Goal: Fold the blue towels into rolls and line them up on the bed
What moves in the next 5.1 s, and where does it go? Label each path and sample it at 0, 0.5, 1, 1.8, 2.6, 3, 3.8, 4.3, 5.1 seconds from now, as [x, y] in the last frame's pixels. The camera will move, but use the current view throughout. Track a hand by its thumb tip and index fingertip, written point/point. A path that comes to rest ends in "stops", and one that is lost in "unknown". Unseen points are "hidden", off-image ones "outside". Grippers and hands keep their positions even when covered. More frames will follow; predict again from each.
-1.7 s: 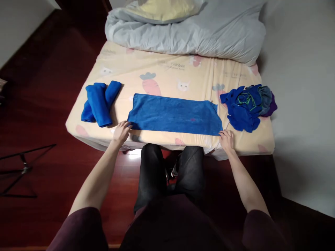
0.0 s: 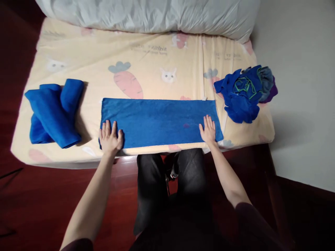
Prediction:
left hand: [123, 131]/[117, 121] [176, 127]/[174, 117] [119, 108]/[108, 102] [121, 110]/[116, 100] [114, 135]/[107, 125] [143, 160]/[139, 148] [168, 146]/[171, 144] [168, 143]/[171, 138] [165, 151]/[166, 156]
right hand: [200, 125]/[203, 116] [203, 125]/[207, 117] [204, 125]/[206, 116] [193, 110]/[196, 101] [211, 128]/[211, 120] [207, 133]/[206, 126] [162, 102]/[164, 101] [161, 90]/[167, 100] [158, 94]/[163, 91]

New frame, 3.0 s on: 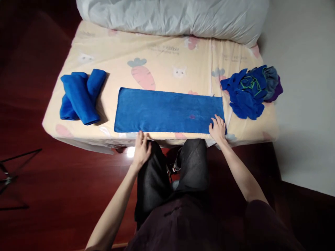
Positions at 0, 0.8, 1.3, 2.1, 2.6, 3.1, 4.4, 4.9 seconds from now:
blue towel: [170, 112] [170, 112] [169, 111] [173, 109] [177, 108] [210, 110] [187, 110] [178, 101]
left hand: [152, 143]/[148, 133] [175, 132]/[177, 131] [175, 131]/[178, 126] [173, 135]/[173, 139] [133, 101]/[132, 111] unknown
right hand: [212, 124]/[211, 118] [172, 95]/[173, 94] [171, 84]/[176, 94] [170, 84]/[175, 82] [208, 44]/[212, 43] [334, 32]/[326, 26] [239, 70]/[243, 69] [203, 114]/[206, 115]

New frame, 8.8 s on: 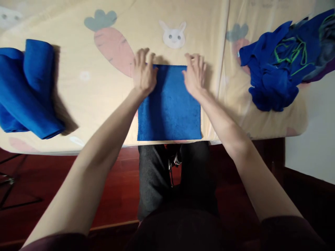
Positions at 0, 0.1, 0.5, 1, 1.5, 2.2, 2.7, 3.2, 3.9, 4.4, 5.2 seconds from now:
blue towel: [170, 103] [170, 103] [170, 103] [170, 103] [170, 103] [171, 104] [171, 109] [171, 111] [171, 105] [172, 110] [172, 109]
left hand: [161, 69]/[156, 57] [171, 83]/[167, 71] [172, 97]/[169, 82] [156, 132]/[150, 118] [149, 150]/[141, 137] [145, 141]/[151, 136] [147, 146]/[151, 143] [146, 144]/[151, 140] [144, 136]/[146, 133] [143, 136]/[143, 138] [142, 132]/[144, 132]
right hand: [179, 71]/[183, 59] [168, 86]/[169, 71] [173, 96]/[171, 82] [188, 127]/[192, 114] [200, 145]/[198, 135] [199, 138]/[195, 136] [204, 140]/[199, 138] [201, 139]/[194, 135] [200, 131]/[198, 128] [200, 131]/[201, 134] [201, 126]/[201, 129]

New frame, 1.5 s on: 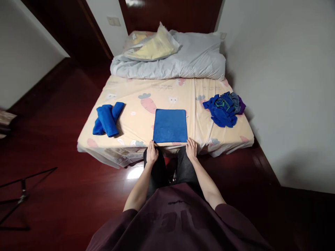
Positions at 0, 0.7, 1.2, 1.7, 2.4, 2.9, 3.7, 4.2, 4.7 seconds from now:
left hand: [157, 149]/[154, 141] [155, 142]/[159, 141] [156, 144]/[159, 143] [156, 144]/[159, 142] [156, 137]/[157, 138] [155, 139]/[155, 141] [154, 139]/[154, 140] [155, 138]/[155, 140] [158, 143]/[161, 137]
right hand: [187, 144]/[186, 140] [187, 142]/[184, 141] [189, 141]/[186, 141] [188, 142]/[184, 140] [186, 136]/[185, 136] [186, 135]/[187, 139] [187, 136]/[188, 139] [187, 135]/[188, 137] [188, 136]/[186, 133]

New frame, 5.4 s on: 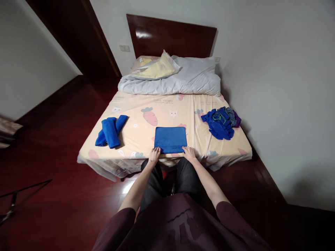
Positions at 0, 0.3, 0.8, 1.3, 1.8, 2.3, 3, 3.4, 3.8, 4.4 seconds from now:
blue towel: [171, 140] [171, 140] [171, 141] [171, 143] [170, 143] [171, 143] [170, 142] [170, 144] stops
left hand: [159, 154]/[162, 148] [157, 153]/[162, 149] [156, 150]/[157, 149] [155, 150]/[155, 152] [155, 150]/[154, 151] [154, 151]/[153, 147] [156, 153]/[161, 147] [155, 155]/[160, 151] [154, 152]/[156, 151] [153, 151]/[154, 150]

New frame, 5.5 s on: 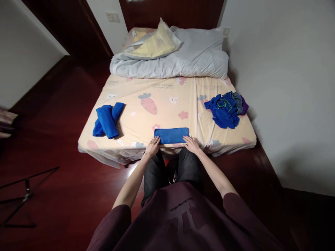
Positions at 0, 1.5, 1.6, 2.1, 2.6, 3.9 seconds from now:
left hand: [158, 146]/[161, 138] [155, 141]/[154, 141] [155, 140]/[154, 141] [155, 139]/[154, 141] [155, 138]/[154, 141] [160, 134]/[158, 135]
right hand: [184, 143]/[182, 138] [187, 138]/[187, 136] [186, 138]/[187, 136] [186, 136]/[187, 137] [186, 136]/[187, 138] [175, 144]/[176, 133]

